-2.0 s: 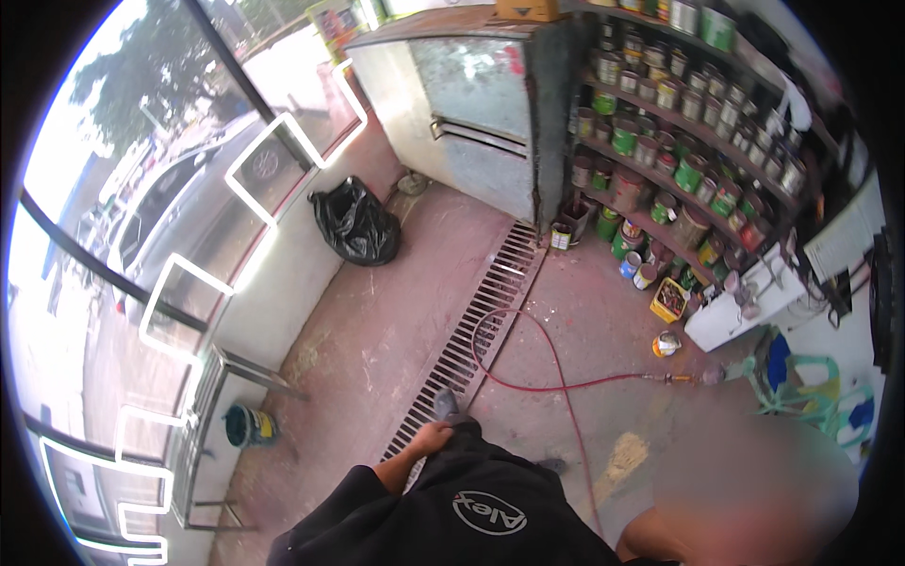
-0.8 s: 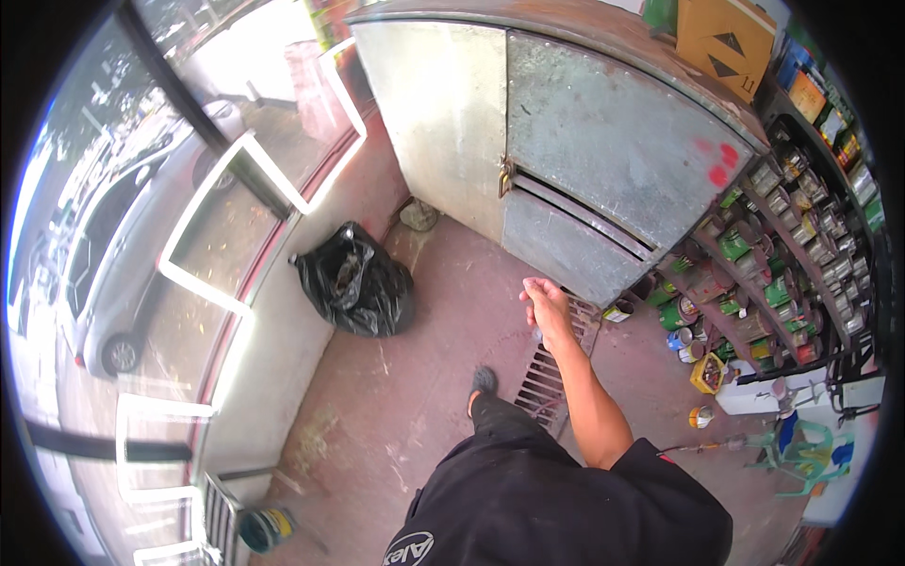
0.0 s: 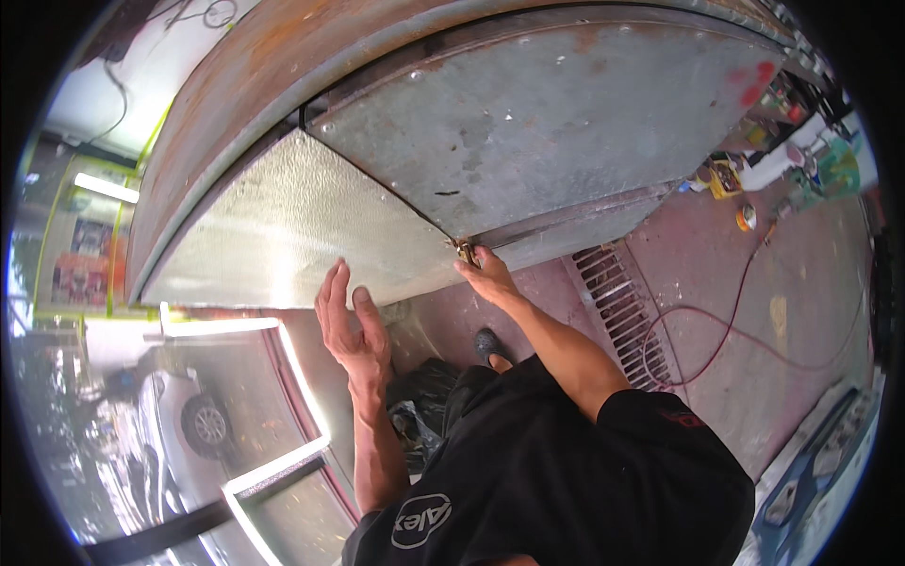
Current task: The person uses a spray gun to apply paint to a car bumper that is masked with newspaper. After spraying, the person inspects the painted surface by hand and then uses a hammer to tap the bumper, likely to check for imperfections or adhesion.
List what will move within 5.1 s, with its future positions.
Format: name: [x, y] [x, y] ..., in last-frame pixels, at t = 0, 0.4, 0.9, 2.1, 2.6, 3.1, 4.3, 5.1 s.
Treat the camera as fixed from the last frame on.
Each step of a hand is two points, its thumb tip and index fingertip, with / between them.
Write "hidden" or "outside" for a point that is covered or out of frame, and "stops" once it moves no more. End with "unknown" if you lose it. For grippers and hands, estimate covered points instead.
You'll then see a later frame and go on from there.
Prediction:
orange-handled hammer: hidden hidden hidden [238, 242] [266, 223] [240, 237] outside outside
gray metal cabinet door with latch: [544, 153] [574, 170] [693, 277] [743, 284] stops
shiny textured silver cabinet door: [297, 233] [276, 230] [291, 235] [271, 390] [271, 390] [271, 390] hidden hidden
left hand: [361, 290]/[347, 267] [395, 236]/[396, 212] [473, 252]/[448, 234] [422, 400]/[400, 388] [218, 205]/[228, 212] [184, 253]/[205, 253] [567, 559]/[568, 550] outside
right hand: [462, 259]/[473, 249] [478, 282]/[486, 281] [571, 393]/[573, 388] [653, 409]/[650, 399] [647, 399]/[647, 400] [638, 400]/[634, 400] [593, 476]/[595, 457] outside

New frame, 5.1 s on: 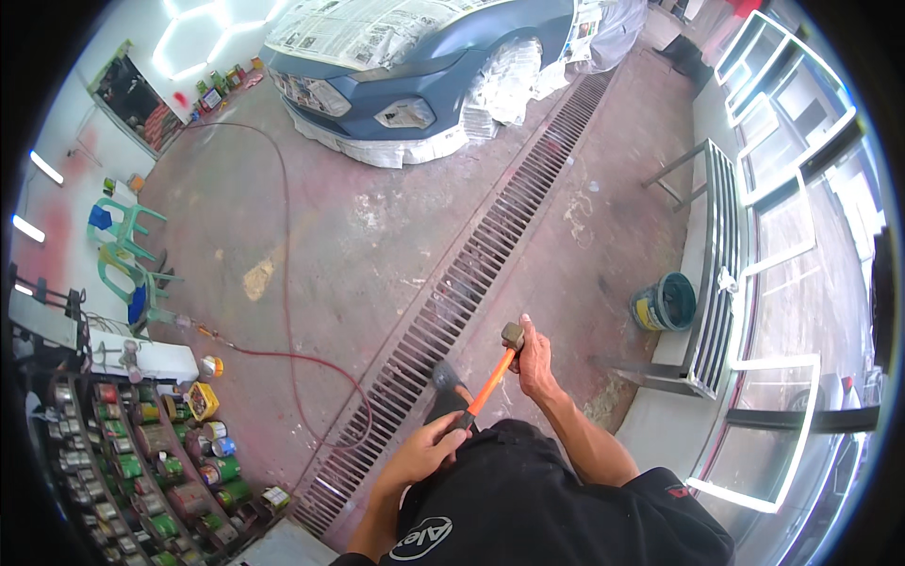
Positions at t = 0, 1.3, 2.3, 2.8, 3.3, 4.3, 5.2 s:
orange-handled hammer: [485, 389] [393, 89] [416, 67] stops
left hand: [462, 431]/[468, 416] [373, 108]/[376, 111] [400, 65]/[408, 68] stops
right hand: [528, 312]/[505, 340] [402, 94]/[394, 102] [428, 71]/[421, 75] stops

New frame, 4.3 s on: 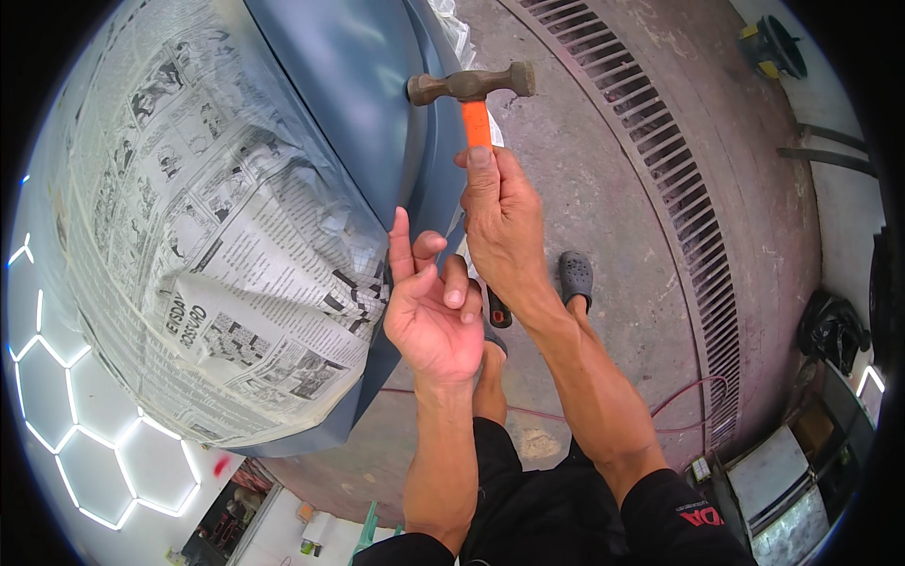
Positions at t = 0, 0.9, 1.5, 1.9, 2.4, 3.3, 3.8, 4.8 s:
orange-handled hammer: [485, 187] [482, 183] [485, 178] [498, 171] [485, 169] [513, 170] [487, 166] [478, 161]
left hand: [422, 269]/[399, 211] [422, 272]/[396, 212] [432, 262]/[398, 202] [432, 235]/[400, 170] [433, 237]/[398, 175] [434, 255]/[407, 196] [420, 254]/[397, 197] [426, 258]/[393, 199]
right hand: [477, 152]/[459, 171] [474, 154]/[455, 175] [477, 152]/[461, 171] [496, 144]/[470, 160] [479, 147]/[457, 165] [509, 153]/[486, 161] [479, 146]/[464, 157] [477, 137]/[468, 155]

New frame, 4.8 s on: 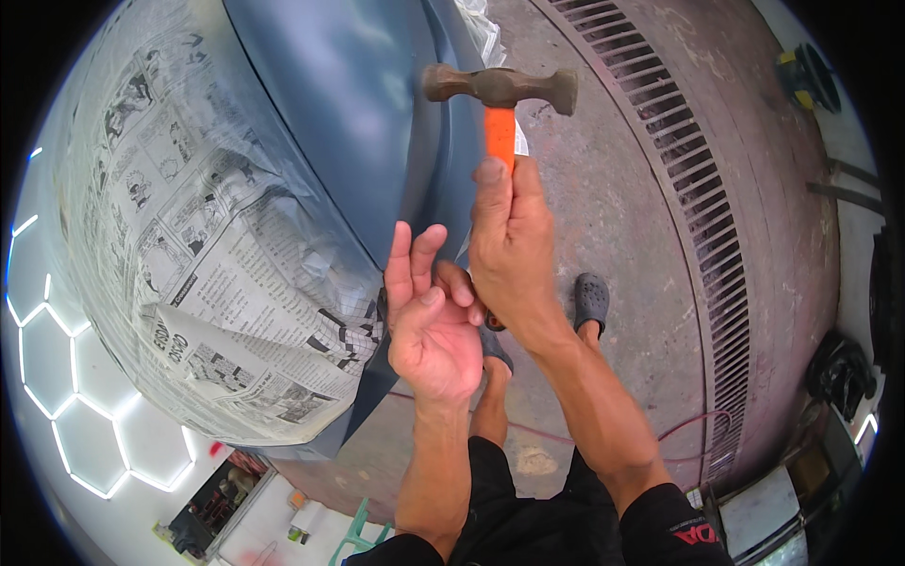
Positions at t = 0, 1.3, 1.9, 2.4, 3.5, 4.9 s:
orange-handled hammer: [498, 190] [490, 464] [488, 506] [478, 504] [466, 501] [591, 337]
left hand: [429, 297]/[399, 223] [514, 460]/[508, 453] [505, 500]/[501, 499] [496, 499]/[493, 497] [483, 498]/[480, 493] [599, 344]/[586, 337]
right hand: [498, 163]/[487, 180] [586, 263]/[540, 235] [477, 103]/[445, 104] [492, 109]/[449, 108] [505, 81]/[459, 88] [619, 404]/[616, 403]

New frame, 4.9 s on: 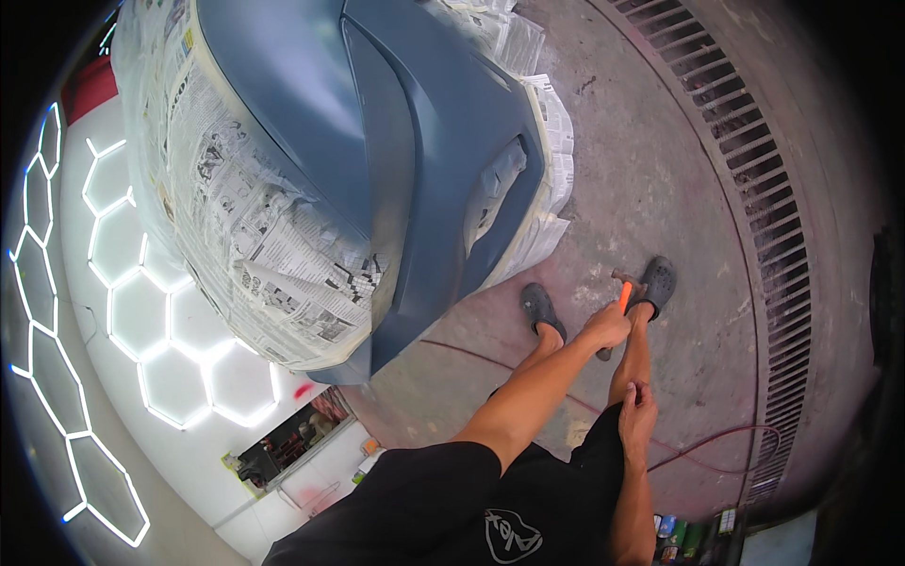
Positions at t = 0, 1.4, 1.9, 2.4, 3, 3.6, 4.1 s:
orange-handled hammer: [619, 310] [688, 225] stops
left hand: [626, 318]/[618, 310] [589, 296]/[591, 288] [451, 281]/[463, 257] [413, 260]/[424, 225] [441, 315]/[453, 278] [484, 417]/[498, 395] [488, 422]/[501, 401]
right hand: [634, 382]/[636, 382] [653, 334]/[651, 337] [495, 193]/[497, 174] [427, 161]/[404, 125] [421, 177]/[414, 158] [631, 426]/[635, 427] [604, 450]/[603, 445]

